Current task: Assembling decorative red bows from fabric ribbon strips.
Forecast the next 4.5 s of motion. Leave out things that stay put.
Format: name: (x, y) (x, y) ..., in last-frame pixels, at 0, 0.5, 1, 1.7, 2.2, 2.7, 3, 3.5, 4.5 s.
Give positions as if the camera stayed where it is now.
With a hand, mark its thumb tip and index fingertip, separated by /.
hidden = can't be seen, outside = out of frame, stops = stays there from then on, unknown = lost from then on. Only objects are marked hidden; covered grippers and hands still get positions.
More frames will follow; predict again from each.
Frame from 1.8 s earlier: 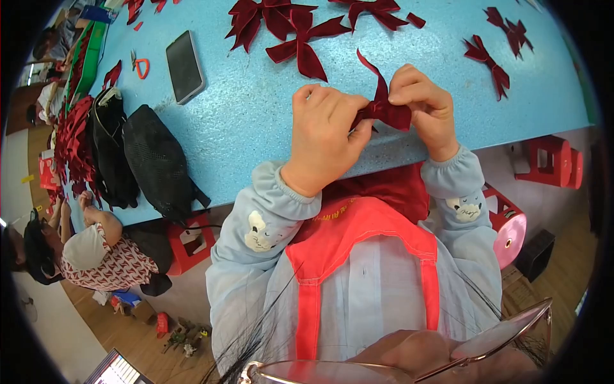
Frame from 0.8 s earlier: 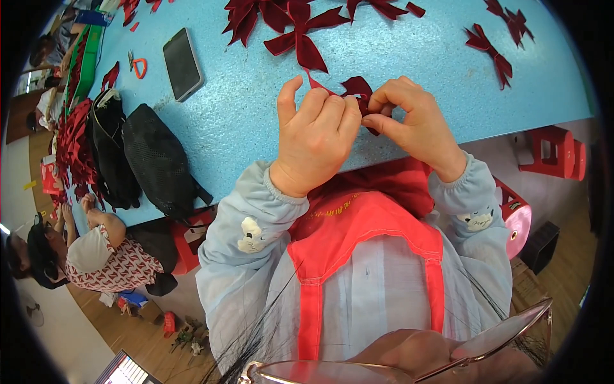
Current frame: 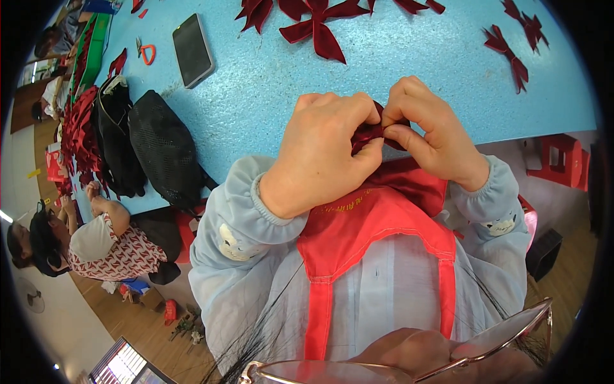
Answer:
dark red velvet ribbon bow: (374, 132) (376, 154) (379, 160) (373, 145) (369, 169) (383, 166) (386, 129) (375, 118) (382, 102)
left hand: (374, 140)/(371, 126) (366, 160)/(371, 151) (363, 170)/(369, 157) (363, 150)/(371, 137) (367, 175)/(374, 169) (369, 178)/(376, 171) (382, 155)/(388, 128) (373, 121)/(379, 118) (370, 108)/(376, 107)
right hand: (395, 132)/(400, 126) (392, 156)/(393, 145) (394, 168)/(399, 159) (383, 156)/(393, 140) (392, 182)/(403, 175) (400, 179)/(415, 179) (405, 119)/(399, 137) (413, 116)/(395, 105) (413, 95)/(407, 87)

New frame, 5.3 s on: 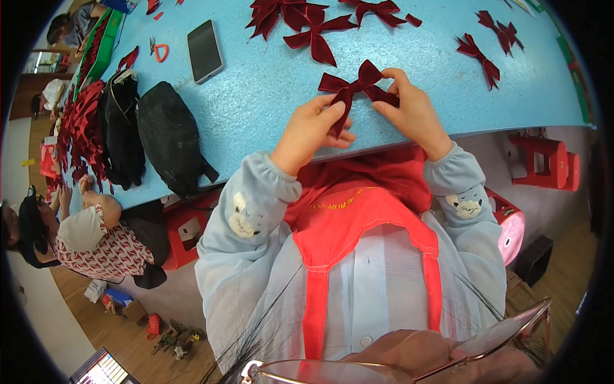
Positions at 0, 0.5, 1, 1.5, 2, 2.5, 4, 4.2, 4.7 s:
dark red velvet ribbon bow: (356, 86) (357, 88) (357, 87) (358, 82) (357, 81) (361, 72) (349, 33) stops
left hand: (340, 103)/(347, 107) (369, 66)/(362, 61) (364, 62)/(356, 60) (328, 75)/(332, 63) (340, 105)/(340, 92) (338, 74)/(331, 71) (346, 38)/(338, 35) (345, 37)/(340, 38) (346, 39)/(349, 43)
right hand: (380, 101)/(385, 72) (382, 104)/(369, 87) (372, 114)/(361, 94) (395, 105)/(389, 93) (384, 85)/(372, 68) (371, 59)/(370, 51) (355, 22)/(349, 21) stops

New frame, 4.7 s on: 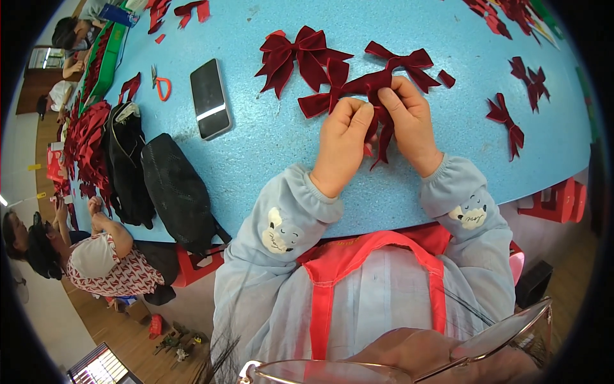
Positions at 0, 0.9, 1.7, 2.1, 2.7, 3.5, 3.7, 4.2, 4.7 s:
dark red velvet ribbon bow: (377, 105) (368, 101) (370, 99) (368, 108) (364, 108) (375, 110) (371, 105) (372, 103) (378, 108)
left hand: (372, 110)/(374, 115) (363, 111)/(360, 104) (365, 102)/(365, 97) (364, 107)/(364, 103) (355, 104)/(363, 110) (366, 105)/(371, 102) (361, 102)/(365, 96) (366, 109)/(361, 102) (369, 115)/(370, 112)
right hand: (385, 92)/(377, 87) (377, 111)/(375, 90) (385, 97)/(382, 84) (383, 103)/(377, 89) (389, 85)/(381, 76) (396, 81)/(377, 93) (398, 80)/(378, 87) (380, 102)/(376, 98) (386, 101)/(373, 92)

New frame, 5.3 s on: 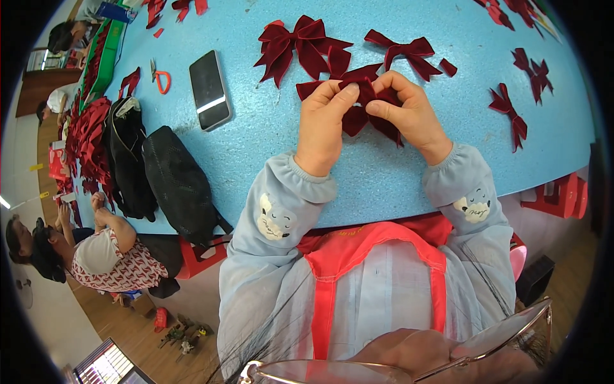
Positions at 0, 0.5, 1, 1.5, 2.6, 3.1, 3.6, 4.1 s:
dark red velvet ribbon bow: (366, 99) (350, 100) (376, 82) (373, 85) (379, 93) stops
left hand: (357, 90)/(360, 91) (332, 80)/(339, 86) (330, 79)/(326, 83) (361, 86)/(370, 94) (375, 97)/(374, 96) (376, 94)/(377, 96) (377, 97)/(376, 98) (378, 102)/(382, 103)
right hand: (371, 105)/(373, 91) (375, 98)/(366, 96) (391, 80)/(388, 83) (389, 80)/(385, 81) (385, 85)/(388, 80) (391, 80)/(393, 74) unknown

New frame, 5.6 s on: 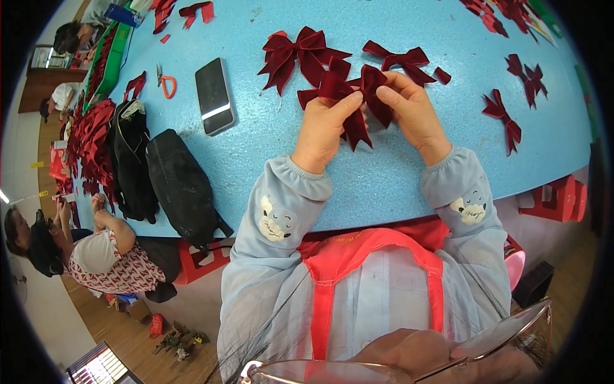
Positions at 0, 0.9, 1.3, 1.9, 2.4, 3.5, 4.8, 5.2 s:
dark red velvet ribbon bow: (361, 94) (368, 110) (372, 107) (368, 96) (368, 95) (374, 101) (392, 94) (386, 105)
left hand: (358, 94)/(364, 93) (366, 114)/(365, 110) (370, 111)/(371, 105) (365, 99)/(366, 94) (358, 96)/(365, 95) (364, 98)/(369, 90) (362, 96)/(362, 81) (372, 99)/(377, 93)
right hand: (379, 95)/(375, 76) (381, 108)/(381, 107) (383, 95)/(377, 100) (392, 84)/(381, 75) (389, 85)/(383, 80) (387, 84)/(379, 73) (407, 71)/(393, 76) (396, 77)/(381, 85)

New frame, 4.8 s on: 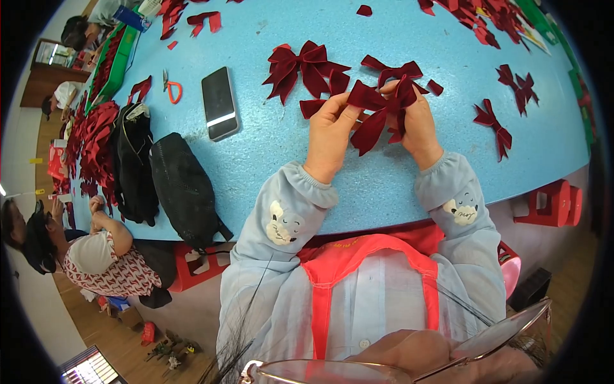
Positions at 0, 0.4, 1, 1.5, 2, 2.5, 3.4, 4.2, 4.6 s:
dark red velvet ribbon bow: (388, 105) (382, 115) (380, 114) (382, 115) (382, 114) (375, 110) (397, 102) (379, 109) (376, 110)
left hand: (360, 106)/(360, 93) (369, 109)/(373, 104) (363, 105)/(367, 104) (366, 105)/(370, 109) (364, 107)/(368, 110) (354, 103)/(360, 101) (381, 123)/(385, 127) (372, 114)/(372, 110) (377, 110)/(375, 102)
right hand: (402, 83)/(389, 88) (391, 88)/(378, 97) (395, 86)/(375, 102) (395, 85)/(374, 105) (392, 85)/(374, 106) (387, 87)/(374, 87) (405, 82)/(392, 87) (392, 88)/(381, 89) (382, 94)/(372, 97)

